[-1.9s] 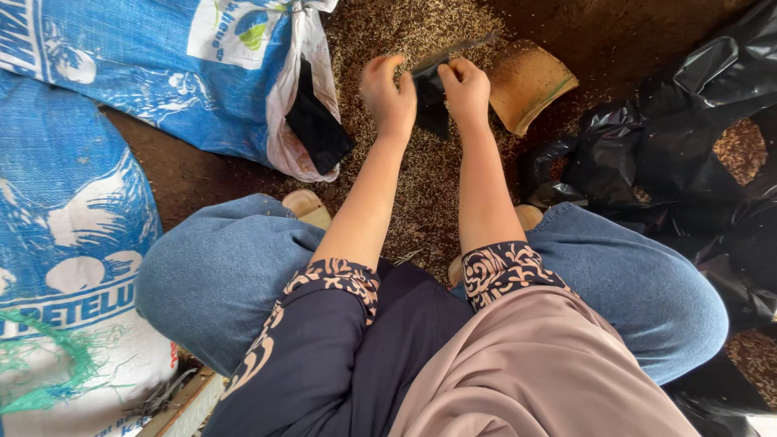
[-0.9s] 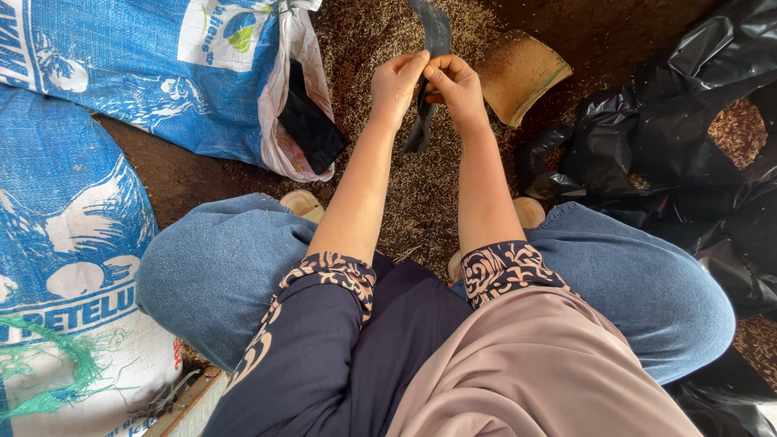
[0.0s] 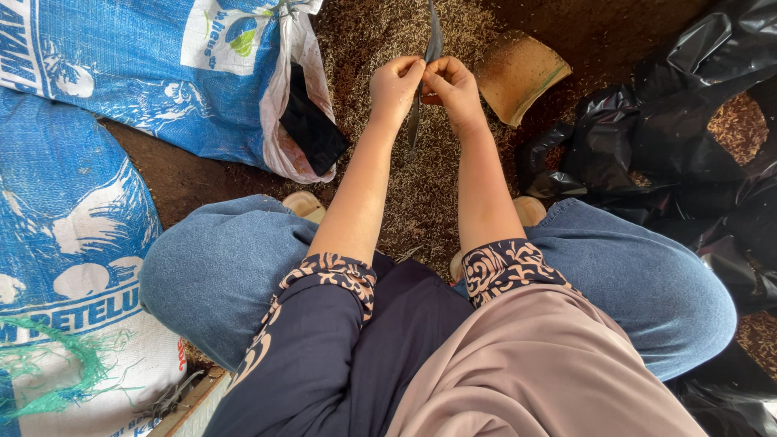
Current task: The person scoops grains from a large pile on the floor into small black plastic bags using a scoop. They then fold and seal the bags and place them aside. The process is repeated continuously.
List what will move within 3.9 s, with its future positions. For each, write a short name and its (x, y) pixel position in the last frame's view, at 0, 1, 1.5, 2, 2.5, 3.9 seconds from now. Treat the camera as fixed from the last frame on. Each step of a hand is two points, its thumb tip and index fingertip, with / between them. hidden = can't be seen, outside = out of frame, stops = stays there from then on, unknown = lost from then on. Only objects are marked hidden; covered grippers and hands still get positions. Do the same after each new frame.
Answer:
small black plastic bag: (425, 66) (430, 50) (449, 50) (448, 34) (447, 41) (421, 55)
left hand: (421, 64)/(421, 64) (412, 63)/(412, 70) (409, 62)/(410, 70) (424, 91)/(422, 93) (414, 85)/(406, 88) (432, 85)/(424, 64)
right hand: (424, 70)/(430, 72) (443, 63)/(443, 68) (471, 55)/(462, 59) (453, 58)/(456, 69) (455, 71)/(460, 68) (437, 68)/(430, 72)

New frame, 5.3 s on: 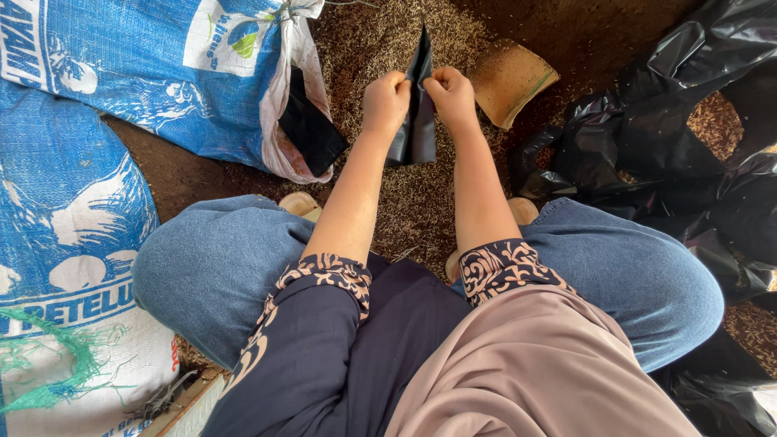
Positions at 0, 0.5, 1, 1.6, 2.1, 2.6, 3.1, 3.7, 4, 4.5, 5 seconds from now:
small black plastic bag: (419, 107) (427, 107) (416, 118) (453, 71) (419, 81) (422, 68) (422, 93) (418, 94) (415, 107) (410, 106) (405, 117)
left hand: (407, 83)/(408, 85) (412, 87)/(408, 88) (396, 77)/(392, 80) (446, 107)/(434, 74) (421, 85)/(423, 87) (361, 68)/(361, 71) (403, 89)/(396, 77) (381, 83)/(387, 82) (392, 101)/(381, 103) (368, 99)/(359, 98) (377, 127)/(367, 118)
right hand: (429, 81)/(430, 83) (445, 68)/(448, 72) (445, 73)/(450, 77) (478, 74)/(474, 79) (474, 53)/(432, 69) (482, 86)/(474, 81) (453, 71)/(446, 68) (470, 102)/(463, 88) (446, 103)/(446, 89) (460, 113)/(465, 104) (441, 94)/(435, 87)

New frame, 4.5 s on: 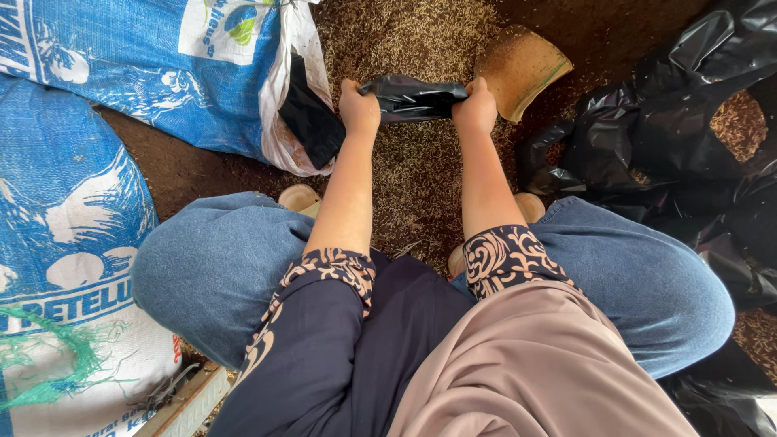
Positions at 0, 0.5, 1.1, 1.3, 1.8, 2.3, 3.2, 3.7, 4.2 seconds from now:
small black plastic bag: (414, 98) (409, 111) (409, 106) (415, 96) (415, 96) (415, 96) (415, 96) (429, 103) (408, 61)
tan curved scoop: (524, 73) (524, 73) (524, 73) (524, 73) (532, 59) (489, 28) (479, 34) (491, 34) (466, 56)
left hand: (369, 90)/(361, 89) (379, 119)/(368, 109) (400, 109)/(377, 91) (385, 75)/(372, 71) (362, 55)/(356, 57) (385, 38)/(366, 35) (456, 40)/(440, 27) (408, 104)/(406, 89) (409, 66)/(389, 57)
right hand: (464, 105)/(469, 96) (446, 86)/(439, 78) (405, 134)/(399, 113) (457, 66)/(447, 63) (541, 84)/(568, 67) (515, 56)/(528, 8) (486, 28)/(503, 36) (514, 22)/(521, 38) (487, 37)/(505, 50)

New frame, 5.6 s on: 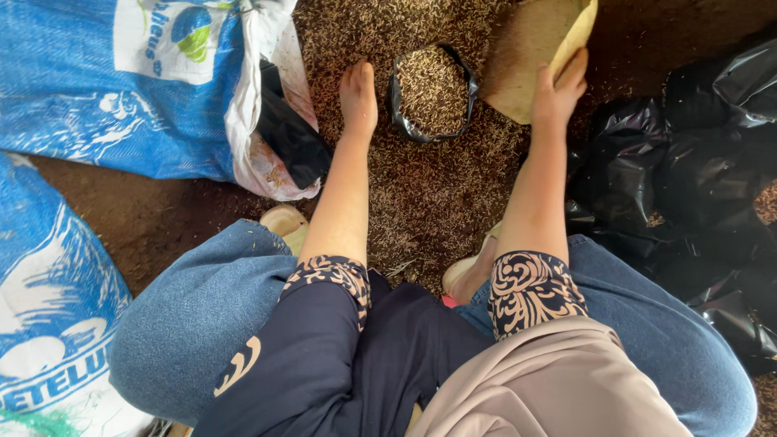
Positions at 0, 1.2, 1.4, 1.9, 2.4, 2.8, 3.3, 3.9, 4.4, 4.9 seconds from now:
small black plastic bag: (432, 92) (432, 92) (432, 92) (411, 129) (421, 106) (422, 99) (437, 92) (421, 94) (426, 96) (430, 92)
tan curved scoop: (537, 58) (511, 27) (514, 40) (458, 81) (556, 51) (526, 104) stops
left hand: (369, 65)/(358, 58) (441, 31)/outside (419, 89)/(391, 52) (387, 86)/(379, 87) (385, 90)/(377, 93) (385, 85)/(377, 96) (382, 61)/(371, 75) (393, 84)/(383, 91) (393, 60)/(395, 71) (411, 98)/(401, 113)
right hand: (544, 65)/(589, 48) (528, 38)/(554, 14) (541, 49)/(574, 25) (472, 89)/(521, 39) (541, 64)/(603, 61) (453, 103)/(463, 112) (499, 67)/(502, 73) (454, 112)/(449, 107) (463, 88)/(461, 81) (422, 108)/(414, 116)

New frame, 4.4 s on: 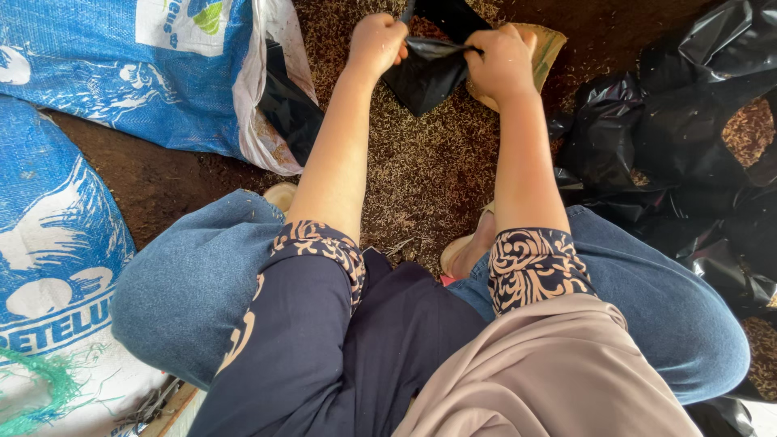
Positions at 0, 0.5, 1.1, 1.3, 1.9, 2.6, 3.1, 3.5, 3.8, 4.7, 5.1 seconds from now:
small black plastic bag: (432, 56) (438, 56) (436, 50) (439, 53) (441, 51) (450, 54) (447, 61) (440, 70) (440, 67) (464, 36) (461, 38)
left hand: (400, 29)/(402, 41) (418, 64)/(408, 79) (413, 70)/(403, 85) (412, 70)/(407, 82) (449, 17)/outside (415, 99)/(405, 103) (417, 63)/(413, 75) (455, 93)/(450, 95) (453, 86)/(447, 98) (414, 106)/(410, 91) (396, 77)/(389, 57)
right hand: (468, 52)/(466, 46) (428, 79)/(420, 89) (419, 79)/(416, 91) (422, 73)/(410, 83) (460, 34)/(485, 21) (472, 4)/outside (427, 72)/(416, 71) (433, 86)/(424, 83) (436, 80)/(425, 77) (405, 37)/(426, 38) (435, 88)/(439, 94)

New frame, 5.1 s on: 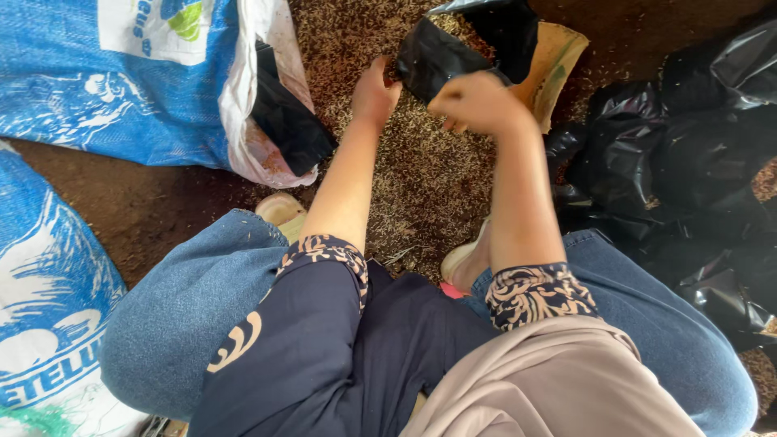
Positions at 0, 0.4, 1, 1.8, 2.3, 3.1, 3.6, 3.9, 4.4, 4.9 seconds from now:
small black plastic bag: (464, 46) (473, 53) (461, 54) (467, 55) (441, 49) (453, 64) (456, 62) (453, 62) (443, 61) (429, 101)
left hand: (395, 85)/(387, 63) (403, 76)/(401, 63) (393, 64)/(396, 48) (389, 87)/(378, 71) (414, 65)/(421, 53) (422, 78)/(422, 80) (417, 76)/(415, 77) (410, 69)/(412, 72) (412, 48)/(371, 18) (397, 127)/(382, 57)
right hand: (438, 107)/(441, 111) (435, 107)/(441, 118) (415, 110)/(437, 112) (472, 120)/(485, 122) (437, 86)/(442, 75) (440, 90)/(440, 95) (421, 69)/(418, 73) (409, 74)/(408, 82) (491, 30)/(520, 27) (476, 99)/(478, 68)

